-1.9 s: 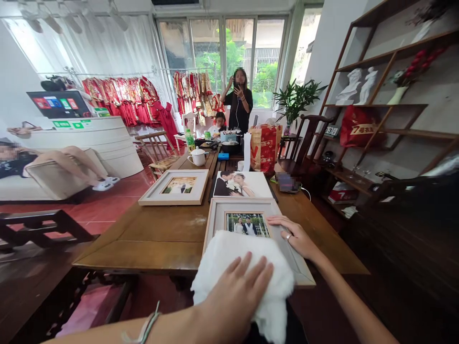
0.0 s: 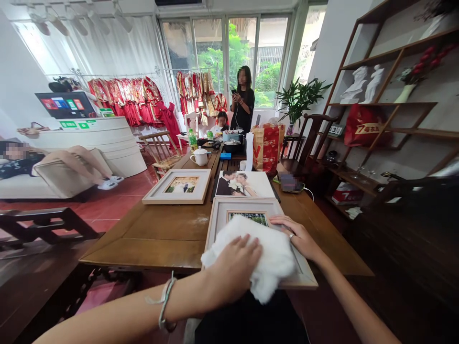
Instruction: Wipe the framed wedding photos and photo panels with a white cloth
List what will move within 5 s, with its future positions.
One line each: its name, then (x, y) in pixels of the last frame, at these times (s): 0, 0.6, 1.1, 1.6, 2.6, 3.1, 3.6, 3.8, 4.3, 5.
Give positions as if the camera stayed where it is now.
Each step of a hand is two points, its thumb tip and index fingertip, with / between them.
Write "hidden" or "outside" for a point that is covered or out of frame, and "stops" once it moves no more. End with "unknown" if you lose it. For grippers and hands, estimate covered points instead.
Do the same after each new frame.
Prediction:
white cloth: (251, 252) (228, 228) (232, 232) (283, 265) (252, 210) (223, 206) (227, 271) (222, 217) (257, 271) (172, 232)
left hand: (250, 273)/(263, 248) (229, 249)/(236, 224) (234, 249)/(241, 223) (275, 289)/(289, 258) (255, 216)/(259, 204) (231, 217)/(245, 204) (216, 294)/(249, 261) (227, 229)/(239, 210) (263, 298)/(282, 270) (166, 251)/(190, 226)

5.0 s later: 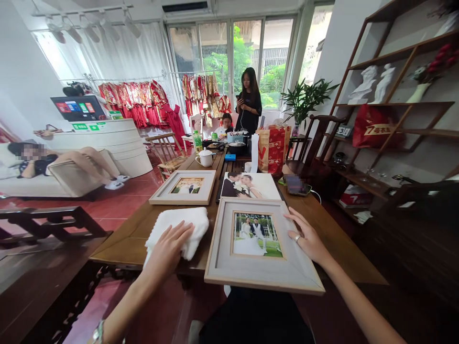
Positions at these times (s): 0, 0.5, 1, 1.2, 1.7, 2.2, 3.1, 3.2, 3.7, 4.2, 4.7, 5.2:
framed garden wedding photo: (257, 236) (258, 236) (251, 223) (219, 188) (183, 175) (185, 182) stops
white wedding portrait panel: (250, 186) (250, 186) (250, 186) (250, 186) (250, 186) (250, 186) (245, 185) (247, 185) (251, 189) (265, 219) (262, 229) (260, 231)
left hand: (172, 252)/(196, 227) (222, 253)/(213, 241) (206, 240)/(204, 229) (177, 205)/(179, 201) (156, 181)/(154, 185) (160, 187)/(158, 190) (217, 190)/(219, 184) (223, 189)/(223, 182) (230, 190)/(227, 184) (241, 231)/(234, 216) (236, 242)/(229, 224) (228, 235)/(226, 228)
right hand: (289, 231)/(282, 216) (289, 231)/(283, 216) (287, 215)/(290, 196) (253, 183)/(260, 166) (202, 173)/(206, 171) (204, 181)/(207, 179) (265, 184)/(266, 179) (269, 187)/(270, 183) (273, 189)/(278, 181) (296, 219)/(300, 204) (291, 237)/(297, 218) (289, 240)/(293, 225)

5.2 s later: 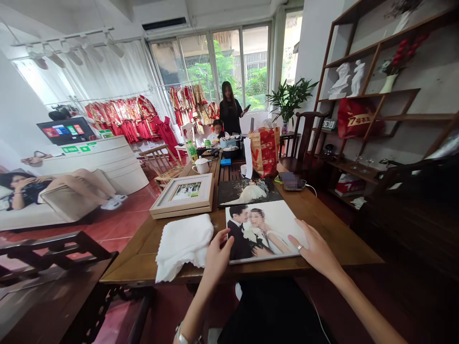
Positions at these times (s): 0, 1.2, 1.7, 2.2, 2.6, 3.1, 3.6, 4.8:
white cloth: (184, 245) (184, 245) (184, 245) (170, 237) (277, 223) (283, 236) (273, 220) (286, 244)
left hand: (235, 238)/(232, 231) (238, 243)/(241, 227) unknown
right hand: (292, 235)/(293, 220) (297, 233)/(295, 221) (182, 280)/(178, 247) (192, 234)/(181, 227) (305, 232)/(285, 217) (298, 249)/(283, 239) (278, 231)/(267, 220) (303, 259)/(277, 236)

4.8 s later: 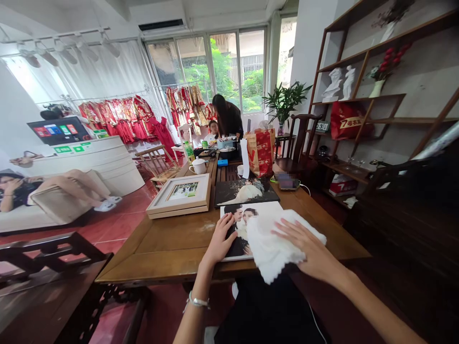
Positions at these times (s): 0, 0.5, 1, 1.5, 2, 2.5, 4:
white cloth: (280, 241) (266, 208) (284, 250) (263, 212) (277, 228) (266, 243) (264, 221)
right hand: (295, 254)/(272, 233) (272, 218)/(261, 204) (300, 264)/(275, 241) (268, 222)/(256, 207) (290, 244)/(269, 223) (278, 256)/(256, 234) (269, 237)/(249, 218)

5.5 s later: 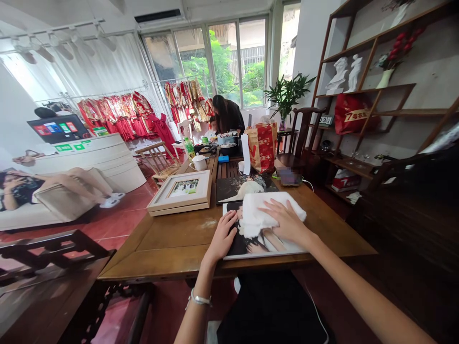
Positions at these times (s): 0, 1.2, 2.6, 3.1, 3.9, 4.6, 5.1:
white cloth: (269, 213) (272, 207) (282, 212) (271, 215) (273, 214) (270, 199) (290, 234)
right hand: (275, 228)/(258, 211) (273, 220)/(258, 204) (288, 225)/(269, 206) (282, 231)/(260, 213) (280, 232)/(259, 213) (272, 209)/(259, 196) (306, 254)/(275, 229)

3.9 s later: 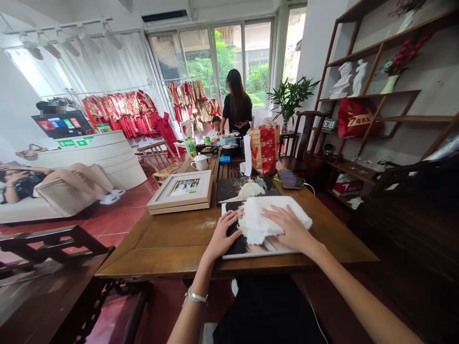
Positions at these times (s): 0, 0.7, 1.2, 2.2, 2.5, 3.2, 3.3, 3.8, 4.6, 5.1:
white cloth: (273, 217) (271, 202) (290, 237) (276, 219) (266, 209) (261, 199) (250, 197) (270, 203) (277, 209) (290, 245)
right hand: (280, 235)/(260, 215) (273, 212)/(259, 198) (306, 258)/(276, 232) (284, 235)/(264, 215) (266, 223)/(253, 209) (259, 209)/(250, 198) (248, 207)/(238, 197) (268, 215)/(257, 201) (277, 222)/(266, 208) (302, 270)/(273, 245)

